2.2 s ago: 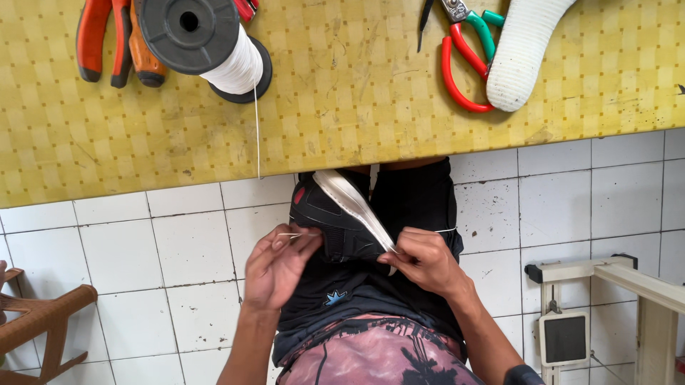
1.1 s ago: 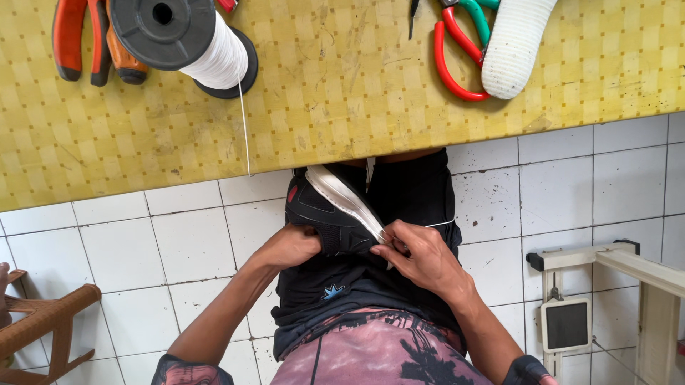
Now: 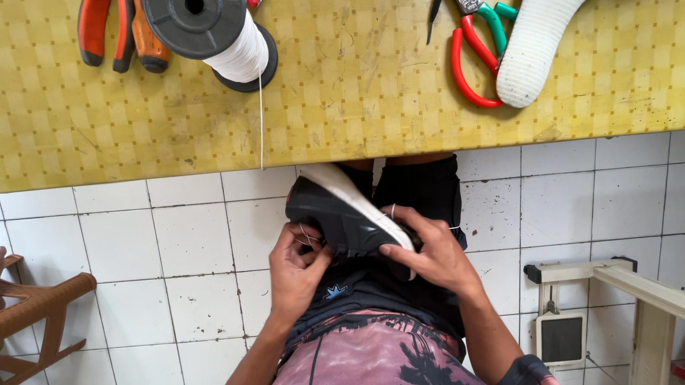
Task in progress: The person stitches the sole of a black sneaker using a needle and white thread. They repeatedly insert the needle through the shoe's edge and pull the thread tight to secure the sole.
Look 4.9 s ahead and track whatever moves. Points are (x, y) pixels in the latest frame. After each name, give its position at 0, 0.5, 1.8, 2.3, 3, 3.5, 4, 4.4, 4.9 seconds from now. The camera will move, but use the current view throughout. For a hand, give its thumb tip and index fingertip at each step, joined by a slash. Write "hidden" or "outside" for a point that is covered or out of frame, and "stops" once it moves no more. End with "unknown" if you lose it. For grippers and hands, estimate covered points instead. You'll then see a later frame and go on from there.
black sneaker with white sole: (348, 219) (370, 220) (357, 220) (349, 214) (346, 223) (347, 229) (342, 228) stops
length of white thread: (394, 212) (322, 232) (312, 224) (398, 204) (420, 236) (410, 209) stops
stitching needle with dark handle: hidden hidden hidden hidden (502, 206) (479, 195) (407, 249) (402, 249) (383, 243)
left hand: (334, 253)/(318, 243) (297, 242)/(283, 231) (352, 253)/(350, 245) (291, 262)/(264, 233) (359, 246)/(358, 233) (358, 249)/(350, 229) (361, 251)/(354, 230) stops
right hand: (385, 254)/(385, 219) (410, 239)/(402, 213) (397, 236)/(398, 212) (391, 246)/(404, 213) (469, 205)/(471, 196) (465, 194)/(470, 183) (398, 254)/(390, 250) (398, 252)/(392, 252) (390, 251)/(399, 255)

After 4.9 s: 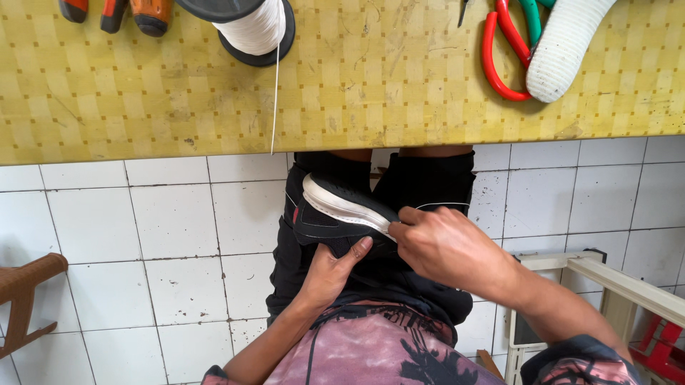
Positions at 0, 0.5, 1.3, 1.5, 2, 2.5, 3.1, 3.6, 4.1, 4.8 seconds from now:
black sneaker with white sole: (345, 218) (342, 218) (347, 217) (351, 217) (348, 212) (349, 210) (359, 216) (363, 220) (356, 220) (352, 217)
length of white thread: (439, 204) (439, 204) (290, 204) (294, 206) (293, 211) (295, 212) (416, 220) (432, 221) (441, 215) (464, 205)
stitching needle with dark handle: (394, 235) (375, 226) (388, 222) (391, 222) (387, 215) (387, 215) (413, 221) (445, 225) (453, 248) hidden
left hand: (370, 247)/(360, 222) (371, 244)/(359, 220) (349, 254)/(344, 261) (348, 249)/(362, 242) (345, 244)/(339, 262) (352, 248)/(351, 262) (358, 251)/(349, 264) (353, 267)/(339, 270) (356, 262)/(343, 271) (350, 253)/(346, 270)
right hand: (401, 244)/(410, 248) (386, 238)/(387, 240) (399, 233)/(411, 235) (423, 232)/(415, 236) (429, 233)/(399, 226) (434, 236)/(404, 228) (405, 234)/(433, 233) (447, 232)/(447, 241) (431, 269)/(414, 205) (408, 224)/(409, 227)

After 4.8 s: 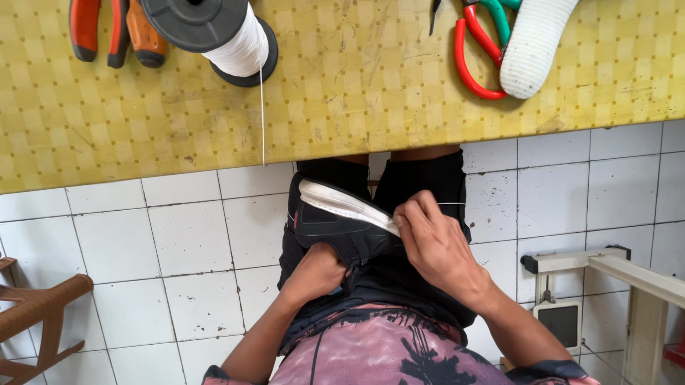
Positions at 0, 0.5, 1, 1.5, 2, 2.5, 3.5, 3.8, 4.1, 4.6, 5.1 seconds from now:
length of white thread: (445, 203) (478, 233) (418, 234) (412, 247) (411, 237) (409, 222) (407, 210) (407, 210) (407, 210) hidden hidden
stitching needle with dark handle: hidden hidden hidden hidden hidden hidden (423, 241) (422, 242) (415, 240) (391, 232) (386, 230)
left hand: (351, 259)/(348, 276) (344, 264)/(349, 263) (337, 260)/(336, 241) (328, 256)/(343, 256) (363, 253)/(358, 247) (352, 257)/(362, 262) (364, 261)/(369, 250) (364, 263)/(369, 254) (366, 254)/(373, 247) (363, 263)/(365, 252) (366, 255)/(369, 240)
right hand: (399, 227)/(402, 230) (585, 223)/(583, 229) (405, 250)/(436, 251) (402, 252)/(432, 264) (402, 249)/(411, 239) (406, 245)/(407, 233) (407, 242)/(400, 240) (408, 243)/(401, 242) (408, 243)/(410, 252) (397, 237)/(403, 242) (387, 242)/(395, 243)

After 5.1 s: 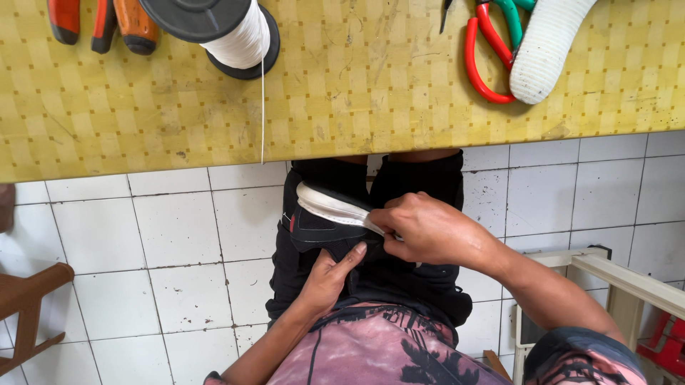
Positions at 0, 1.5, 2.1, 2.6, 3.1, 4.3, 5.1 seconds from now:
black sneaker with white sole: (340, 224) (345, 219) (357, 220) (359, 222) (358, 219) stops
length of white thread: hidden (287, 219) (417, 212) (418, 215) (407, 208) (431, 219) (458, 213)
stitching needle with dark handle: (387, 231) (393, 223) (442, 205) hidden hidden (478, 179) hidden
left hand: (364, 255)/(367, 239) (354, 246)/(361, 229) (354, 252)/(362, 243) (353, 254)/(359, 252) (351, 260)/(355, 264) (335, 257)/(344, 261) (345, 249)/(353, 242)
right hand: (388, 243)/(397, 245) (406, 230)/(402, 230) (437, 213)/(440, 208) (424, 229)/(419, 243) (411, 220)/(406, 221) (465, 208)/(463, 193) (407, 251)/(416, 258)

